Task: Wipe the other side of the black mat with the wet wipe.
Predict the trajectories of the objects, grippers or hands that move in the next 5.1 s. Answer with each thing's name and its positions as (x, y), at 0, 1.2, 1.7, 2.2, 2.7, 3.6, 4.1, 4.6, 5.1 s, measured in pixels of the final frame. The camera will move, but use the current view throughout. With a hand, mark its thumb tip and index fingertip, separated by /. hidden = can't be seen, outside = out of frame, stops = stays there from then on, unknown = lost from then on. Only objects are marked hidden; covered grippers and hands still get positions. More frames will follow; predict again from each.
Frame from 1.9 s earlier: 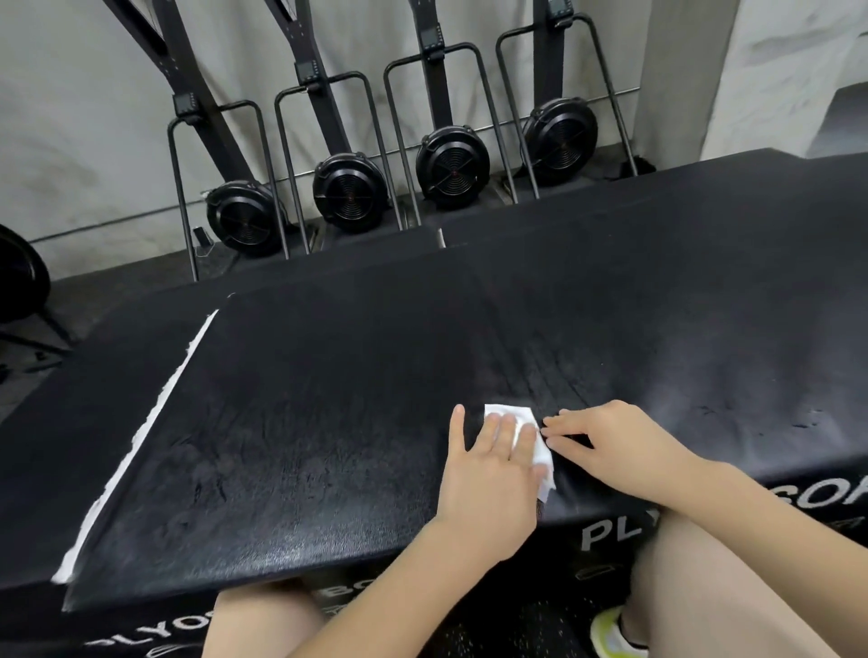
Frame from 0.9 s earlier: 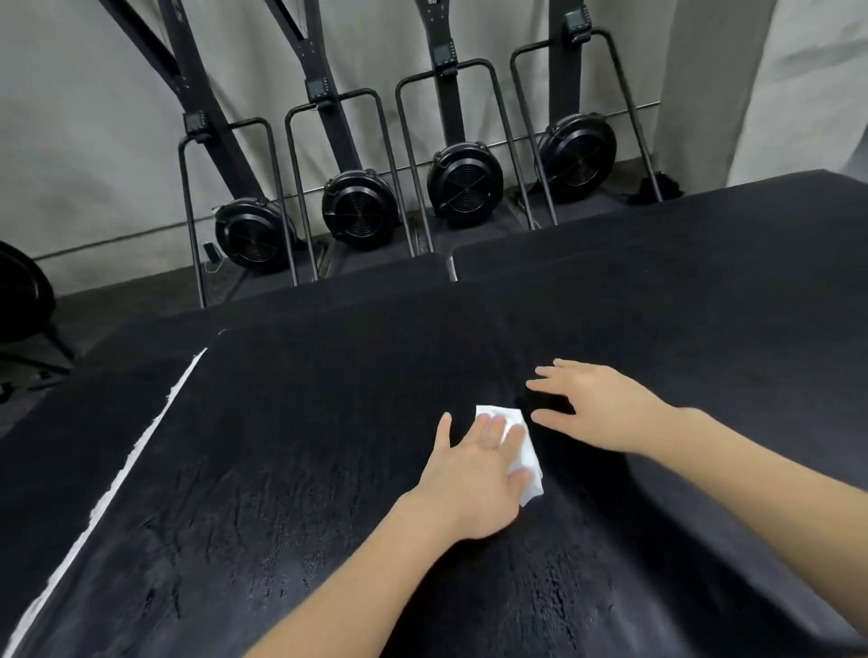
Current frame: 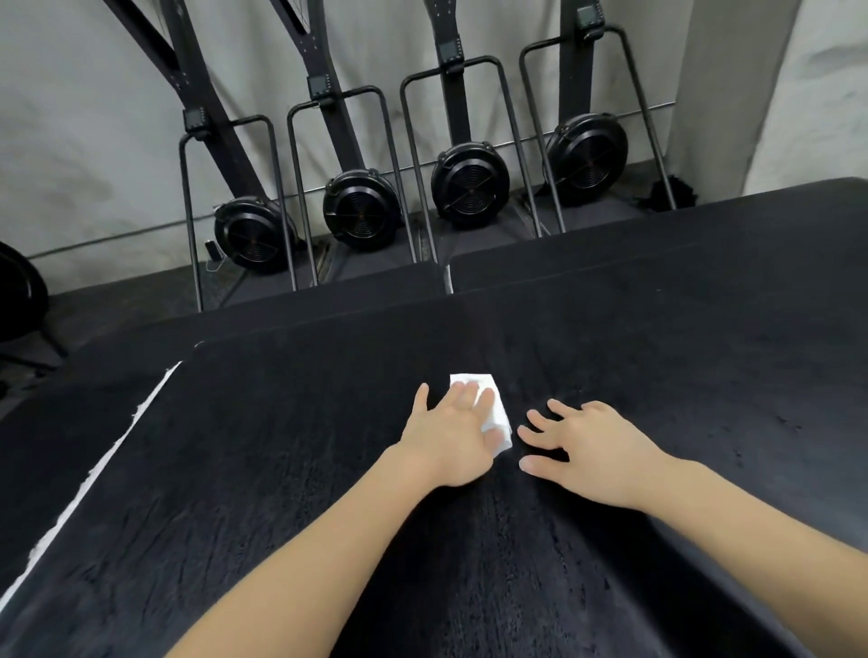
white wet wipe: (481, 408) (465, 303) (499, 368) (485, 305) (497, 363) (532, 501) outside outside outside
left hand: (498, 426)/(487, 385) (478, 312)/(470, 293) (508, 378)/(507, 360) (499, 314)/(491, 300) (508, 373)/(505, 352) (552, 526)/(540, 470) outside outside outside
right hand: (522, 459)/(515, 424) (523, 441)/(513, 422) (517, 441)/(512, 424) (537, 461)/(540, 462) (522, 442)/(514, 419) (587, 509)/(571, 499) (587, 529)/(584, 505) (607, 561)/(572, 508) (621, 575)/(579, 526)

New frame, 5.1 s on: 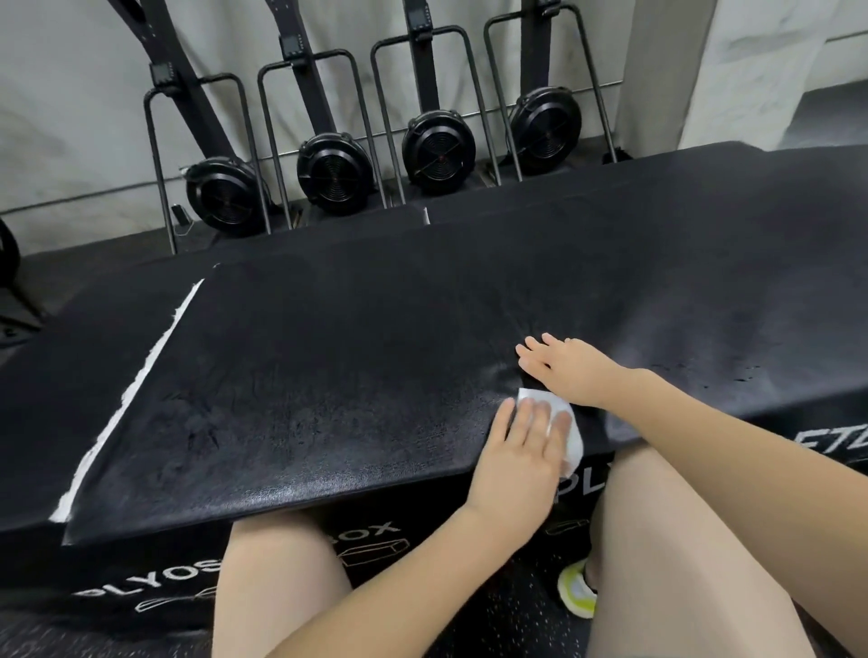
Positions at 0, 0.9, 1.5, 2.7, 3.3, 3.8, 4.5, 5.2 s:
white wet wipe: (551, 427) (297, 479) (462, 439) (592, 406) (565, 365) (555, 348) (529, 369) (504, 361)
left hand: (542, 465)/(539, 419) (306, 516)/(302, 466) (473, 479)/(468, 433) (500, 423)/(485, 358) (500, 425)/(485, 358) (501, 425)/(485, 360) (500, 420)/(482, 358) (464, 387)/(453, 319)
right hand: (543, 363)/(519, 345) (525, 367)/(527, 351) (523, 366)/(525, 351) (591, 417)/(591, 417) (573, 376)/(566, 383) (574, 355)/(566, 368) (536, 367)/(540, 373) (506, 362)/(503, 369)

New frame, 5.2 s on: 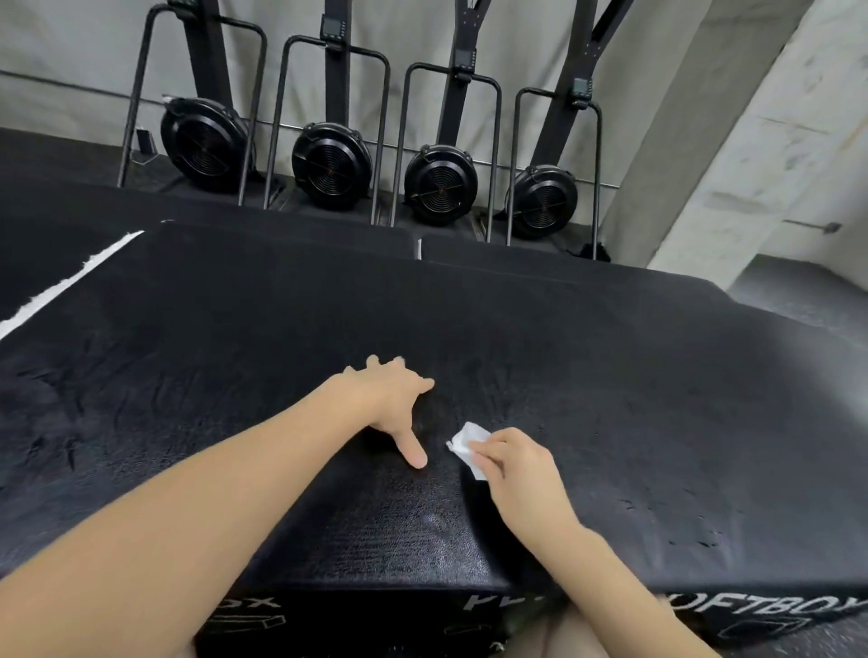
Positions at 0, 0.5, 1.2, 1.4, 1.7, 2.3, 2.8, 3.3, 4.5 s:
white wet wipe: (472, 449) (468, 415) (444, 384) (490, 363) (479, 358) (489, 335) (505, 310) (480, 299) (448, 277)
left hand: (422, 472)/(428, 380) (422, 471)/(425, 380) (418, 471)/(423, 386) (421, 469)/(429, 375) (419, 470)/(430, 372) (441, 385)/(444, 315) (440, 387)/(442, 321) (439, 389)/(440, 325) (446, 364)/(445, 318)
right hand: (475, 452)/(468, 457) (462, 419)/(463, 431) (454, 390)/(446, 399) (500, 368)/(493, 367) (500, 372)/(492, 374) (511, 348)/(501, 347) (519, 321)/(521, 327) (501, 325)/(489, 314) (465, 287)/(470, 286)

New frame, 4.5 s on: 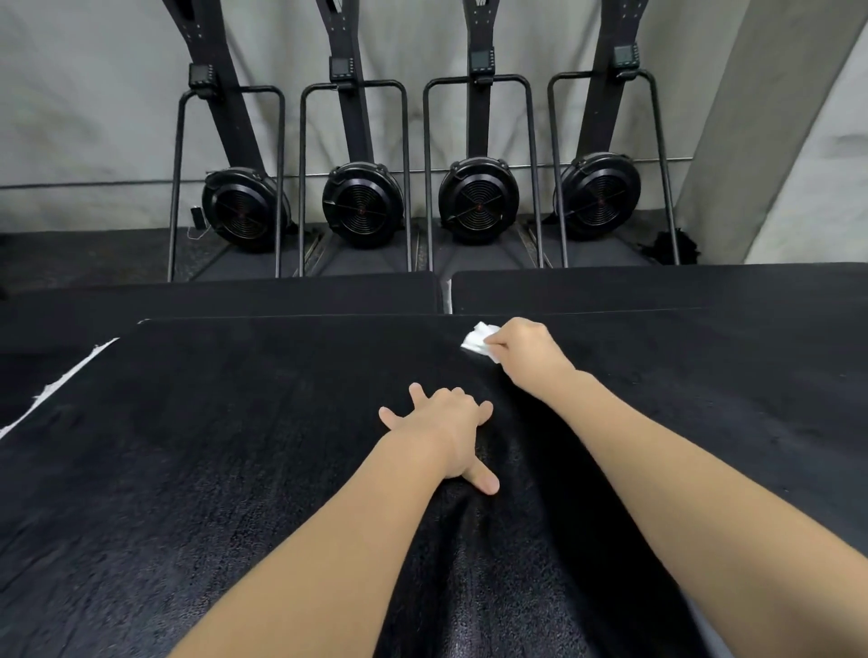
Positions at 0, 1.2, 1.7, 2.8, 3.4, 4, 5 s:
white wet wipe: (483, 342) (548, 337) (537, 320) (537, 313) (614, 487) (647, 599) outside
left hand: (495, 492)/(486, 406) (495, 490)/(481, 410) (500, 490)/(482, 411) (494, 490)/(482, 412) (497, 482)/(489, 411) outside/(535, 584) outside/(527, 614)
right hand: (511, 349)/(516, 353) (564, 342)/(563, 358) (551, 329)/(555, 336) (559, 325)/(570, 338) (636, 502)/(615, 497) (671, 629)/(652, 617) outside

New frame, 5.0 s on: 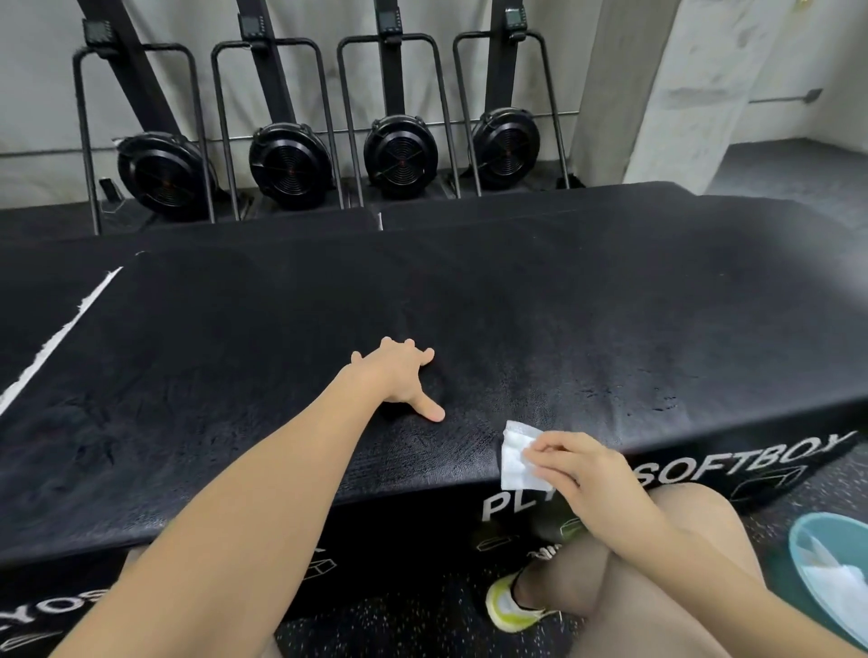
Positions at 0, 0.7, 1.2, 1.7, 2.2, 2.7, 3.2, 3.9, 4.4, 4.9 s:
white wet wipe: (526, 457) (455, 472) (508, 455) (502, 355) (364, 453) (419, 461) (457, 481) (457, 513) (361, 523) (344, 523)
black padded mat: (441, 336) (441, 336) (443, 340) (442, 285) (425, 320) (424, 347) stops
left hand: (443, 419)/(431, 349) (438, 414)/(427, 372) (435, 478)/(468, 414) (419, 354)/(480, 311) (267, 477)/(328, 430) (362, 452)/(364, 398) (384, 447)/(391, 360) (388, 444)/(391, 359) (385, 450)/(391, 363) (385, 452)/(388, 365)
right hand: (538, 474)/(524, 465) (476, 489)/(462, 475) (513, 486)/(507, 443) (526, 376)/(507, 340) (398, 472)/(368, 447) (426, 459)/(417, 452) (468, 477)/(449, 469) (470, 509)/(448, 494) (371, 538)/(353, 520) (356, 539)/(334, 527)

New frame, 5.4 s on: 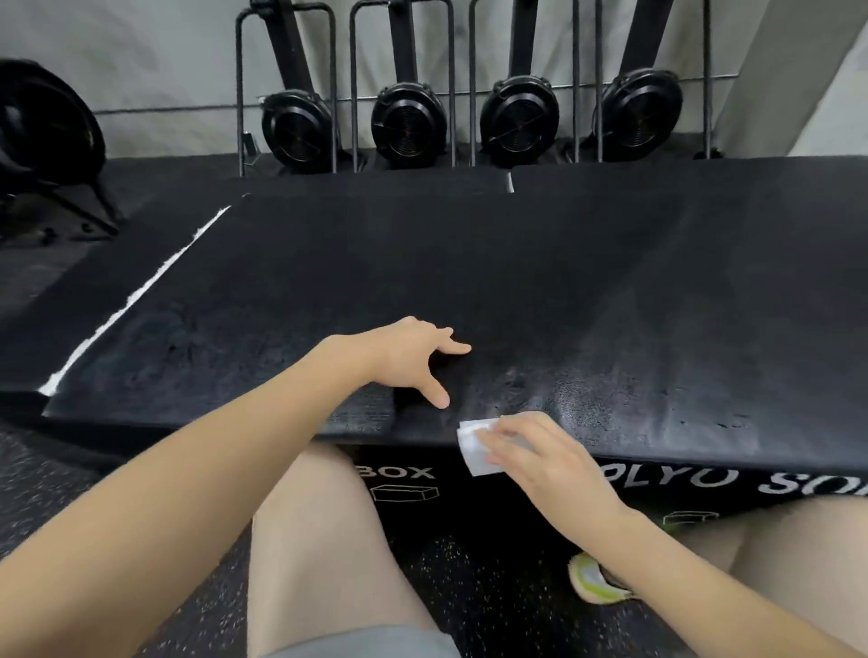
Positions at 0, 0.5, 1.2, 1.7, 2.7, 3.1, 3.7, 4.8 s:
white wet wipe: (481, 446) (344, 435) (459, 449) (622, 441) (620, 324) (624, 322) (589, 244) (571, 197)
left hand: (448, 401)/(469, 340) (317, 404)/(341, 338) (333, 384)/(347, 332) (526, 392)/(528, 327) (590, 327)/(614, 315) (605, 340)/(606, 346) (589, 244)/(572, 253) (555, 205)/(567, 206)
right hand: (502, 462)/(484, 432) (373, 462)/(335, 439) (496, 466)/(465, 444) (630, 448)/(611, 424) (617, 296)/(604, 290) (663, 258)/(655, 249) (644, 265)/(649, 253) (619, 252)/(624, 232)

